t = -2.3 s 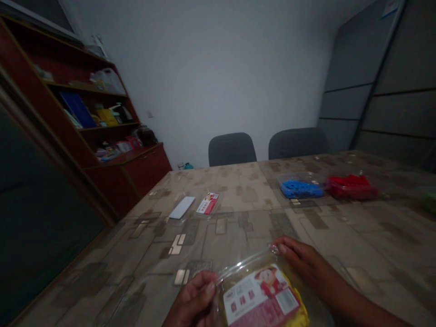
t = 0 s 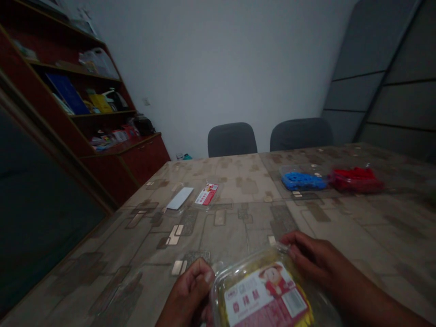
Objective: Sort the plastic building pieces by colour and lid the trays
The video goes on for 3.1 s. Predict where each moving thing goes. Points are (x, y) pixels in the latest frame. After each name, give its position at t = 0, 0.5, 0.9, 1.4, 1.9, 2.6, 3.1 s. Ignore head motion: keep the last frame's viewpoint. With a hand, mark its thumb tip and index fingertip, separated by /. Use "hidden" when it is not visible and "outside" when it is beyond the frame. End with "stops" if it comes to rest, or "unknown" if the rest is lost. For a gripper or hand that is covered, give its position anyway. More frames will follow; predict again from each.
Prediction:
clear lidded tray of yellow pieces: (264, 294) (266, 295) (265, 293) (265, 284) (267, 284) (270, 286) (267, 283)
right hand: (286, 252)/(281, 256) (284, 245)/(275, 250) (285, 248)/(272, 249) (285, 243)/(277, 244) (285, 238)/(282, 252) (284, 240)/(278, 255) (284, 236)/(275, 238)

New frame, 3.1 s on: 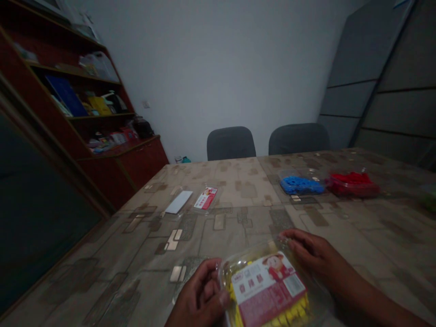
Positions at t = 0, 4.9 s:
right hand: (284, 241)/(275, 242) (312, 264)/(289, 267)

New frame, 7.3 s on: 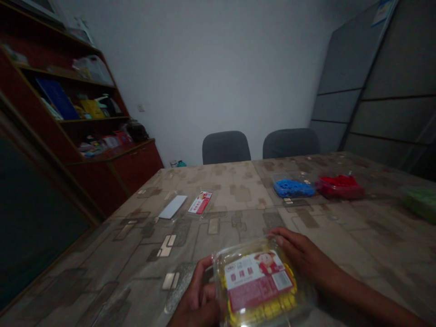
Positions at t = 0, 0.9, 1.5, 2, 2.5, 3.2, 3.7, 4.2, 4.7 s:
clear lidded tray of yellow pieces: (259, 283) (258, 280) (260, 280) (261, 280) (264, 284) (261, 288) (260, 288) (258, 291) (258, 293)
left hand: (233, 299)/(220, 260) (219, 265)/(217, 256) (224, 254)/(220, 262) (228, 256)/(222, 265) (230, 263)/(225, 267) (227, 266)/(223, 272) (221, 268)/(218, 276) stops
right hand: (274, 236)/(265, 245) (277, 237)/(264, 237) (275, 231)/(270, 246) (275, 229)/(266, 234) (278, 230)/(275, 243) (274, 236)/(266, 242) (274, 236)/(264, 242) (272, 237)/(266, 250) (272, 238)/(264, 249)

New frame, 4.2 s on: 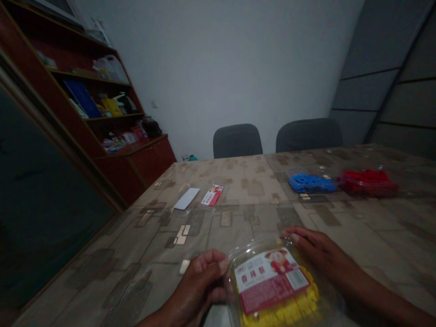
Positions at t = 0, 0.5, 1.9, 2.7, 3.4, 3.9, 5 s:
left hand: (232, 261)/(228, 269) (233, 260)/(230, 267) (233, 262)/(230, 272) (236, 266)/(232, 273) (235, 269)/(236, 258) (235, 266)/(239, 265) (256, 255)/(263, 261)
right hand: (288, 232)/(281, 245) (288, 233)/(278, 243) (285, 237)/(277, 244) (281, 233)/(294, 250) (284, 235)/(282, 249) (284, 233)/(287, 255) (294, 236)/(293, 254)

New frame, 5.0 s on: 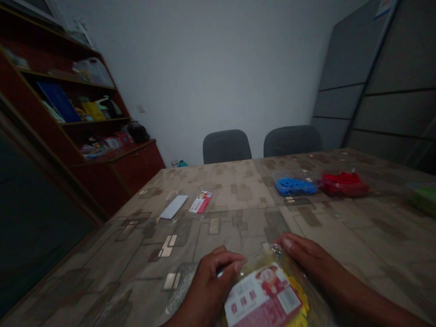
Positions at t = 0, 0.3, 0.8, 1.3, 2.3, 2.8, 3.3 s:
clear lidded tray of yellow pieces: (264, 296) (263, 297) (265, 298) (262, 299) (263, 301) (263, 303) (259, 304)
left hand: (243, 262)/(250, 268) (243, 262)/(252, 266) (245, 264)/(253, 272) (207, 261)/(214, 287) (217, 295)/(214, 298) unknown
right hand: (278, 241)/(279, 258) (275, 246)/(278, 259) (275, 248)/(276, 261) (274, 248)/(270, 258) (279, 245)/(268, 250) (278, 247)/(271, 260) (278, 254)/(275, 261)

